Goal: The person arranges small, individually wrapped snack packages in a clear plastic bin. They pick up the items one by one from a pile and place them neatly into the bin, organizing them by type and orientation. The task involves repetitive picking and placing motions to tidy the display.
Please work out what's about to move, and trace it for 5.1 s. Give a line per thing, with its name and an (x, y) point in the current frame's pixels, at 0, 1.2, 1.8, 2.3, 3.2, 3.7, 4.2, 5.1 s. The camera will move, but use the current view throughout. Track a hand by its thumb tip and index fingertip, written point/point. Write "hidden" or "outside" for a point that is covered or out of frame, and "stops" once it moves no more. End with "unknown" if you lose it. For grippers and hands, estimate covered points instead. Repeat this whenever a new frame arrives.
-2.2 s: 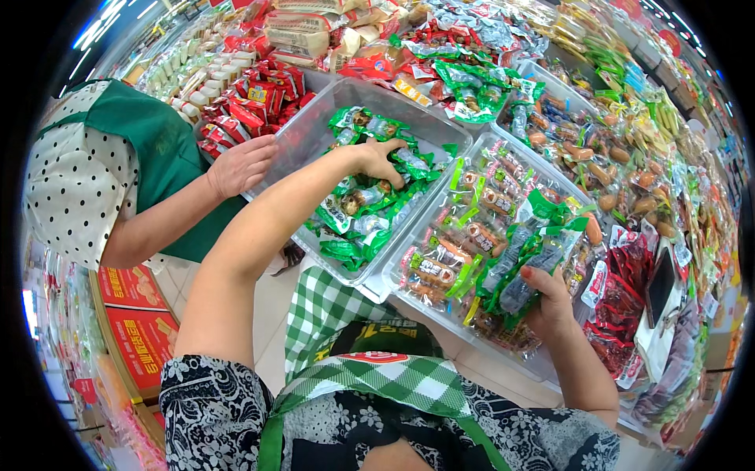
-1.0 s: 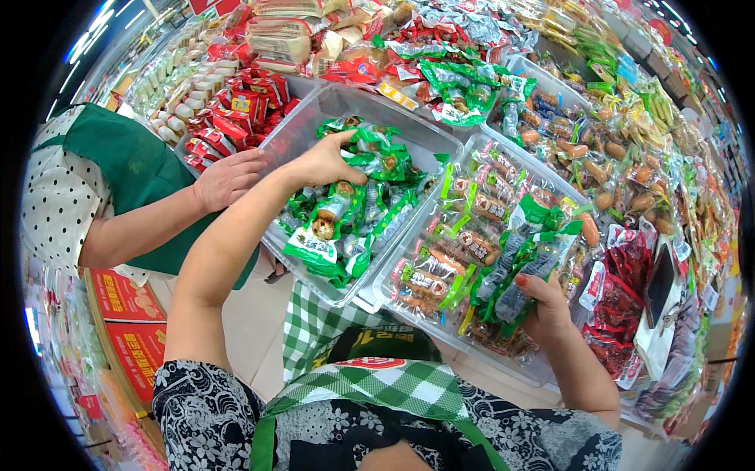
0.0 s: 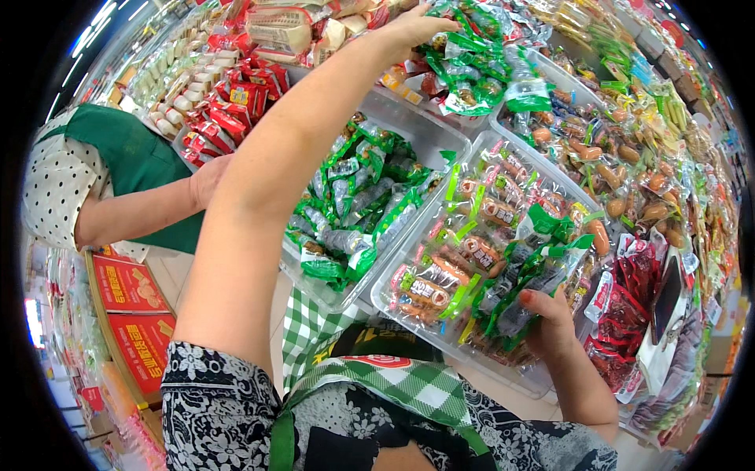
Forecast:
handful of green and white snack packets: (486, 61) (467, 73) (467, 73) (467, 73) (467, 73) hidden hidden hidden
left hand: (459, 28)/(435, 9) (305, 201)/(316, 183) (388, 164)/(396, 122) (294, 210)/(299, 172) (301, 186)/(321, 175) (301, 172)/(319, 161) (287, 219)/(304, 171) (296, 249)/(308, 233)
right hand: (522, 295)/(506, 261) (528, 293)/(517, 251) unknown

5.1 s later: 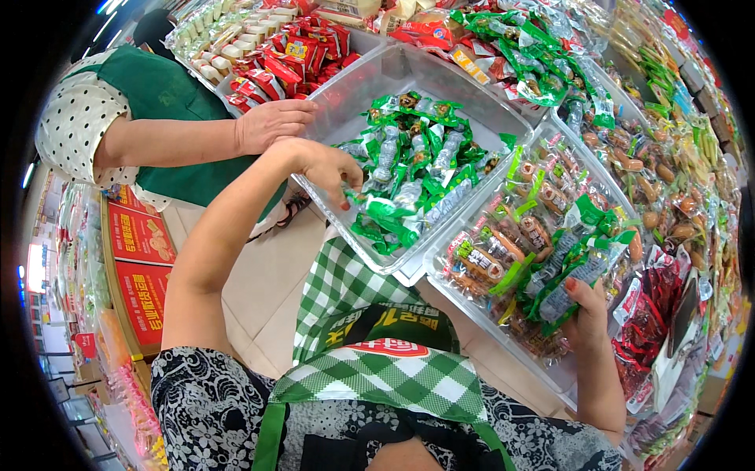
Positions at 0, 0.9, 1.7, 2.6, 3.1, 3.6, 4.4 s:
green and silver snack packet: (386, 155) (386, 155) (389, 150) (432, 104) (462, 135) (466, 126) (466, 126)
left hand: (339, 207)/(353, 193) (333, 192)/(360, 134) (386, 162)/(375, 144) (421, 101)/(423, 83) (392, 175)/(452, 175) (394, 178)/(447, 182) (415, 160)/(431, 165)
right hand: (570, 282)/(557, 243) (571, 282)/(560, 242) (569, 283)/(557, 245) (569, 284)/(555, 246) (567, 283)/(553, 245) (566, 280)/(553, 244) (553, 284)/(549, 248)

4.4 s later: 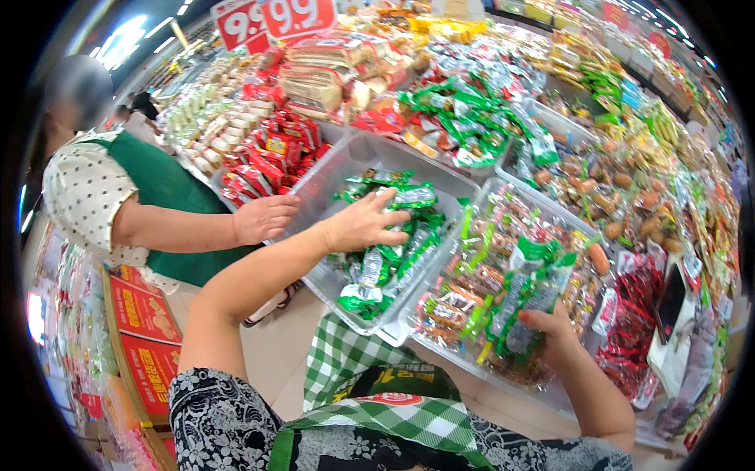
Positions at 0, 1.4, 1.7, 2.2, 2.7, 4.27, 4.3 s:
bunch of green snack packets: (528, 297) (530, 298) (532, 297) (530, 299) (531, 299) (519, 134) (502, 133)
green snack packet with white label: (368, 276) (439, 139) hidden hidden hidden hidden hidden
left hand: (387, 235)/(401, 238) (397, 155)/(400, 147) (341, 242)/(349, 225) (354, 235)/(362, 211) (370, 194)/(382, 170) (344, 295)/(345, 285) (344, 296)/(345, 286)
right hand: (521, 318)/(515, 288) (526, 316)/(512, 292) (527, 315)/(513, 290) (526, 316)/(514, 288) (528, 317)/(516, 288) (528, 157)/(529, 118) (511, 152)/(508, 113)

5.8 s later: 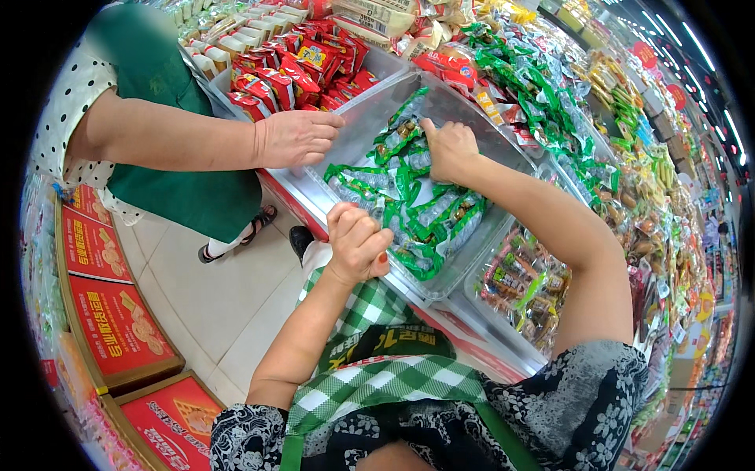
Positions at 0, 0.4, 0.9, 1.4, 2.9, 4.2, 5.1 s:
small handful of green snack packets: (425, 162) (432, 162) (428, 160) (461, 88) (510, 104) (510, 104) hidden
handful of green snack packets: hidden hidden hidden (456, 216) (456, 216) (457, 223) (443, 229)
right hand: (439, 163)/(431, 126) (450, 162)/(446, 131) (449, 167)/(442, 139) (497, 109)/(482, 67) (467, 235)/(413, 203) (463, 232)/(403, 209) (470, 239)/(419, 214)

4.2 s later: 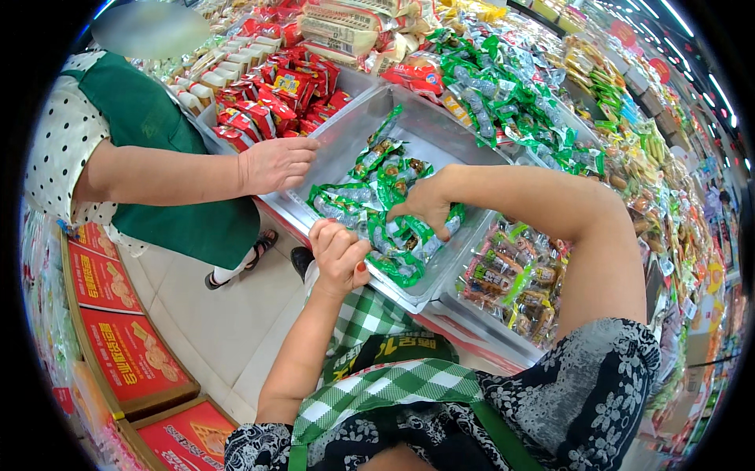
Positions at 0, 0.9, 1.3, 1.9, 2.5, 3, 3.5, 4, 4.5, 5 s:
handful of green snack packets: (422, 226) (415, 234) (403, 227) (408, 219) (463, 102) (575, 97) hidden hidden hidden hidden
slim green snack packet: (385, 124) (385, 124) (385, 124) (385, 124) (385, 124) (385, 124) (385, 124) (385, 124) (390, 121) (400, 137)
left hand: (371, 258)/(367, 247) (377, 256)/(374, 244) (377, 257)/(373, 243) (375, 256)/(371, 243) (366, 259)/(361, 248) (370, 258)/(365, 247) (364, 248)/(361, 245) (421, 184)/(420, 169) (391, 150)/(371, 121) (414, 187)/(381, 129)
right hand: (450, 236)/(391, 220) (459, 242)/(408, 223) (453, 240)/(406, 221) (448, 211)/(409, 181) (480, 121)/(455, 62) (581, 115)/(593, 84) (552, 128)/(555, 84) (435, 347)/(424, 344) (424, 364)/(427, 357) (425, 361)/(427, 356)

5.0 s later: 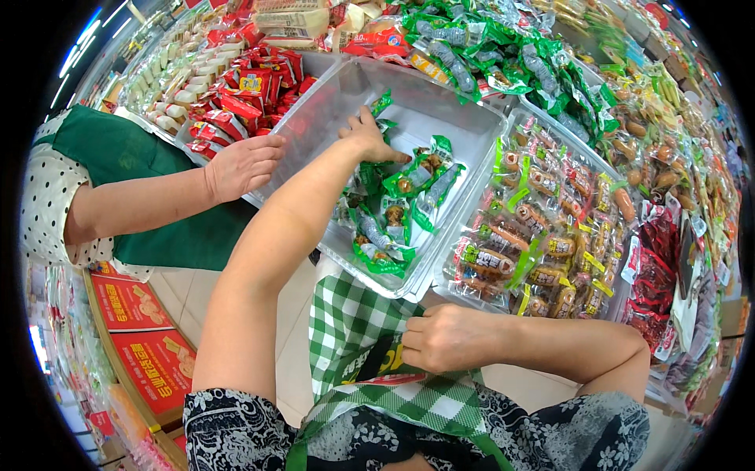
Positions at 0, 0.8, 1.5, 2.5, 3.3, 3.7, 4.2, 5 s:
slim green snack packet: (375, 111) (437, 143) (467, 151) hidden hidden hidden hidden hidden
green snack packet with brown picture: hidden hidden hidden (393, 117) (401, 130) (391, 127) (402, 137) (397, 128)
left hand: (404, 162)/(359, 106) (398, 192)/(429, 140) (423, 121)/(446, 153) (368, 124)/(377, 104) (373, 138)/(378, 127) (410, 164)/(421, 152) (406, 123)/(405, 119) (378, 163)/(388, 151)

